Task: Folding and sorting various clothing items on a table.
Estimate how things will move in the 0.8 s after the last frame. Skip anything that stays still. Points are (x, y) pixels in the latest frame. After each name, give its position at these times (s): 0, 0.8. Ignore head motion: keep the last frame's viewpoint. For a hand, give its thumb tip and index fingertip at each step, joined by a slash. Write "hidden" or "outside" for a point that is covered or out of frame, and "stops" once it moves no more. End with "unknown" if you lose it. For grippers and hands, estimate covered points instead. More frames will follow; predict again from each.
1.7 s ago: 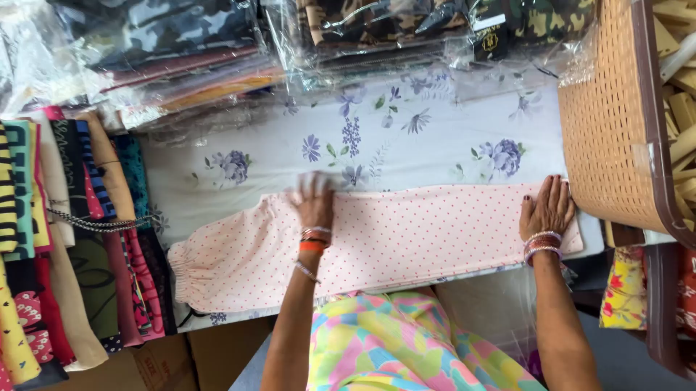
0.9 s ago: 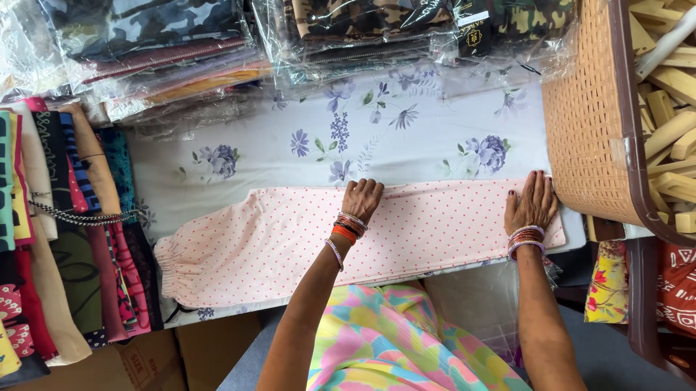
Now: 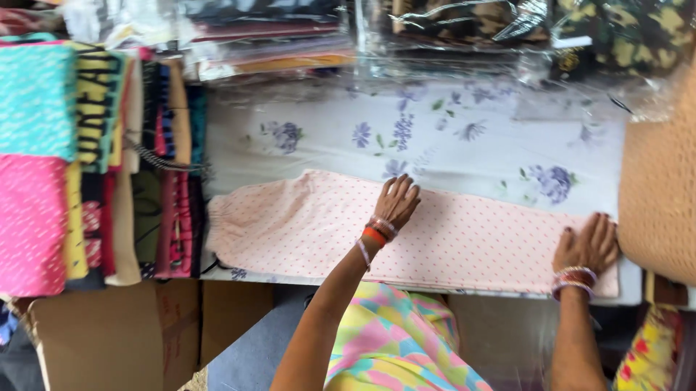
left hand: (419, 200)/(415, 186) (301, 225)/(272, 210)
right hand: (567, 228)/(599, 211) (570, 242)/(612, 232)

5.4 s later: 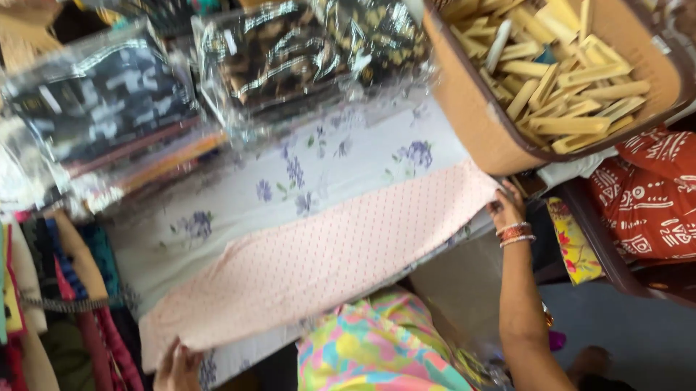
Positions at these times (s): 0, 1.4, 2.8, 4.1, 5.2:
pink polka-dot pants: (332, 255) (288, 227) (286, 231) (269, 226) (269, 226)
left hand: (187, 369)/(179, 350) (145, 276)/(124, 270) (206, 319)/(168, 342) (278, 243)/(257, 221) (166, 261)/(139, 254)
right hand: (496, 190)/(505, 181) (447, 158)/(457, 137) (452, 180)/(478, 170) (322, 240)/(318, 210) (404, 168)/(418, 144)

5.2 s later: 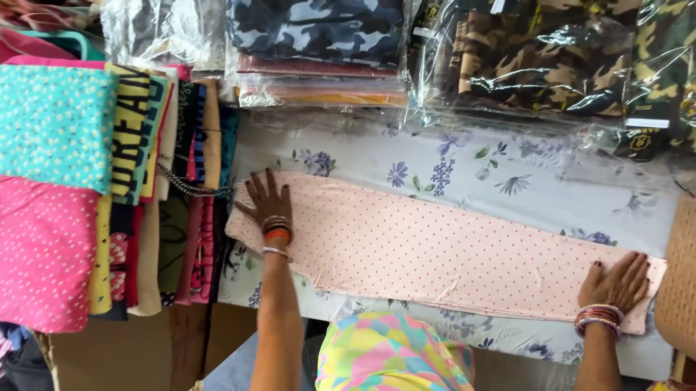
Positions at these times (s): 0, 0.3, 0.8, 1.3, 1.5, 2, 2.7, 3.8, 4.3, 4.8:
pink polka-dot pants: (430, 250) (430, 250) (430, 250) (430, 250) (430, 250) (430, 250) (429, 249) (425, 237) (412, 257) (404, 254)
left hand: (298, 189)/(280, 169) (289, 181)/(270, 163) (398, 282)/(394, 252) (305, 258)/(283, 236) (348, 259)/(336, 232) (305, 237)/(285, 216) (285, 173)/(288, 161) (228, 244)/(230, 238) (238, 271)/(245, 266) (353, 250)/(348, 225)
right hand: (591, 263)/(633, 249) (601, 255)/(646, 244) (421, 269)/(444, 237) (593, 292)/(640, 303) (528, 270)/(570, 266) (590, 257)/(633, 246) (630, 259)/(632, 239) (654, 284)/(666, 285) (624, 317)/(632, 314) (489, 275)/(511, 250)

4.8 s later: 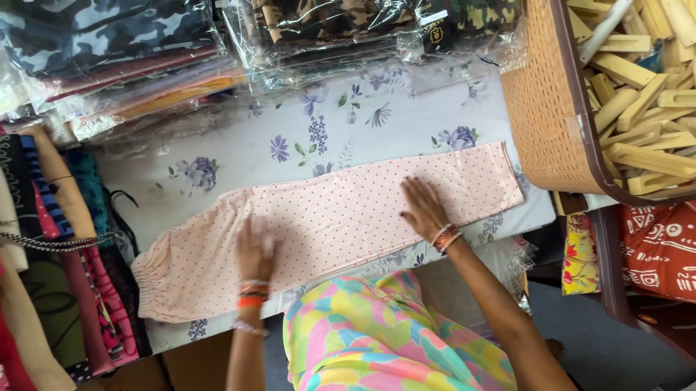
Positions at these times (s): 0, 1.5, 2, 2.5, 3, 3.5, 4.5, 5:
pink polka-dot pants: (326, 224) (348, 217) stops
left hand: (277, 242)/(261, 219) (236, 204)/(232, 190) (239, 211)/(235, 203) (237, 196)/(231, 197) (235, 204)/(234, 201) (245, 226)/(247, 217) (279, 212)/(256, 196) (280, 214)/(246, 195)
right hand: (406, 209)/(412, 179) (488, 164)/(509, 139) (488, 163)/(510, 139) (489, 163)/(510, 139) (488, 163)/(509, 139) (482, 162)/(507, 140) (275, 227)/(260, 205) (277, 234)/(269, 199)

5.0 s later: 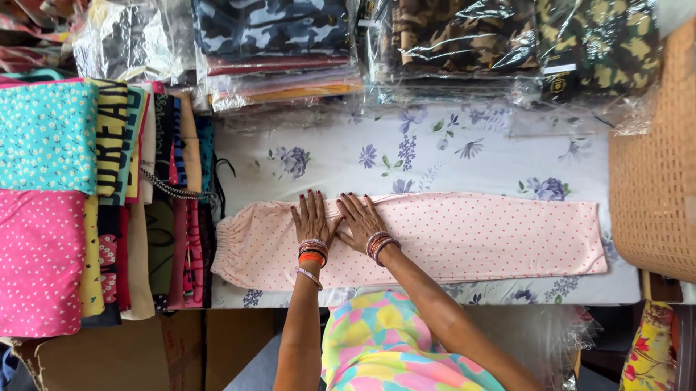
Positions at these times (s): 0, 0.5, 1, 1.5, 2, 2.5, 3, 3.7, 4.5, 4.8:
pink polka-dot pants: (411, 238) (411, 238) (411, 238) (411, 238) (406, 234) (393, 242) (345, 239) (332, 236) (349, 234) (372, 231)
left hand: (343, 216)/(318, 191) (353, 212)/(337, 187) (347, 214)/(323, 190) (355, 211)/(331, 185) (361, 216)/(346, 189) (413, 221)/(412, 210) (397, 218)/(396, 221) (306, 211)/(304, 206) (327, 227)/(320, 207) (353, 226)/(345, 204)
right hand: (338, 233)/(340, 199) (351, 226)/(356, 190) (474, 230)/(491, 206) (572, 236)/(614, 231) (572, 236)/(607, 231) (519, 218)/(534, 209) (383, 291)/(379, 274) unknown

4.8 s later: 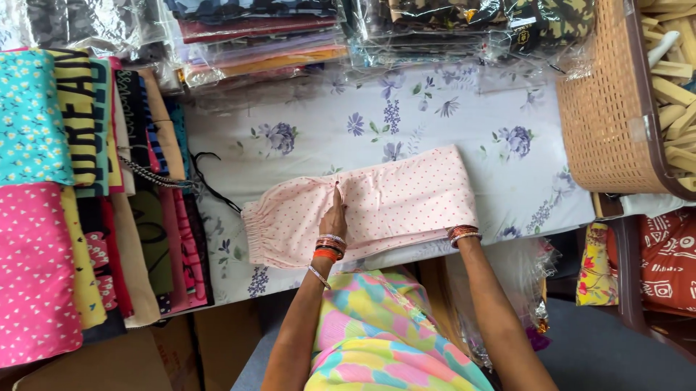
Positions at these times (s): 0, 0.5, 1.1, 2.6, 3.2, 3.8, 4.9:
pink polka-dot pants: (361, 210) (359, 212) (354, 209) (354, 209) (354, 209) (354, 209) (397, 199)
left hand: (341, 208)/(331, 185) (348, 242)/(329, 199) (372, 203)/(356, 182) (338, 214)/(316, 196) (337, 181)/(319, 163) (353, 181)/(327, 165) (407, 198)/(421, 194)

